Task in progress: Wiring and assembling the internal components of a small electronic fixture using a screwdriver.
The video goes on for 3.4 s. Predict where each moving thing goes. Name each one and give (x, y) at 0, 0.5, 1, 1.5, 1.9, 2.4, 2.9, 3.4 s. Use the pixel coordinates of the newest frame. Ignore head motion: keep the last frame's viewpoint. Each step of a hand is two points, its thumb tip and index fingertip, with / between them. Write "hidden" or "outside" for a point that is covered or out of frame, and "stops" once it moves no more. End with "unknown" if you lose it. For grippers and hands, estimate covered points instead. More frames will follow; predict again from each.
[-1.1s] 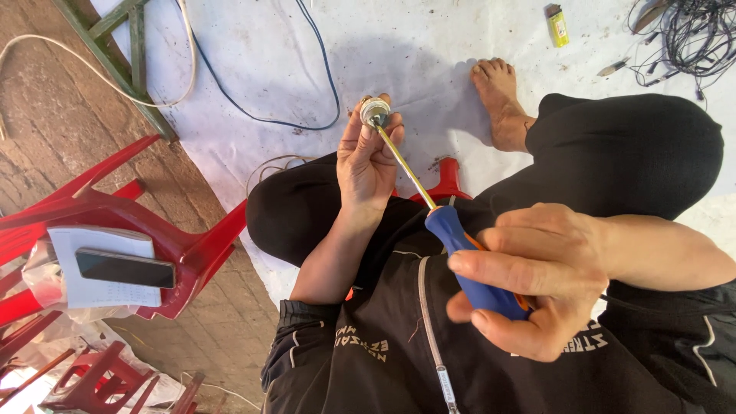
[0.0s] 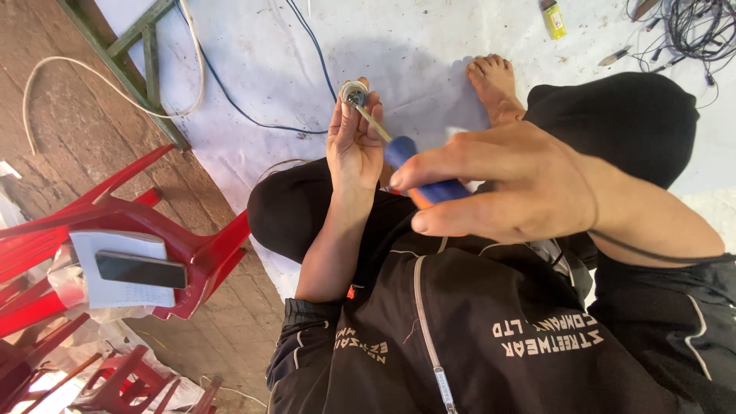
blue and orange screwdriver: (399, 151) (398, 196) (395, 212) (408, 191) (415, 182) (418, 182) (403, 191) (390, 204)
small round white lamp socket: (353, 94) (338, 88) (341, 91) (339, 87) (336, 89) (336, 89) (334, 89) (329, 91)
left hand: (345, 107)/(350, 84) (335, 108)/(330, 78) (338, 111)/(333, 82) (336, 107)/(330, 79) (332, 112)/(326, 83) (332, 110)/(325, 81) (330, 108)/(323, 80) (327, 109)/(318, 81)
right hand: (428, 217)/(425, 221) (436, 262)/(430, 273) (418, 283)/(416, 297) (435, 260)/(448, 258) (446, 255)/(477, 248) (447, 269)/(493, 270) (462, 277)/(451, 290) (424, 254)/(434, 292)

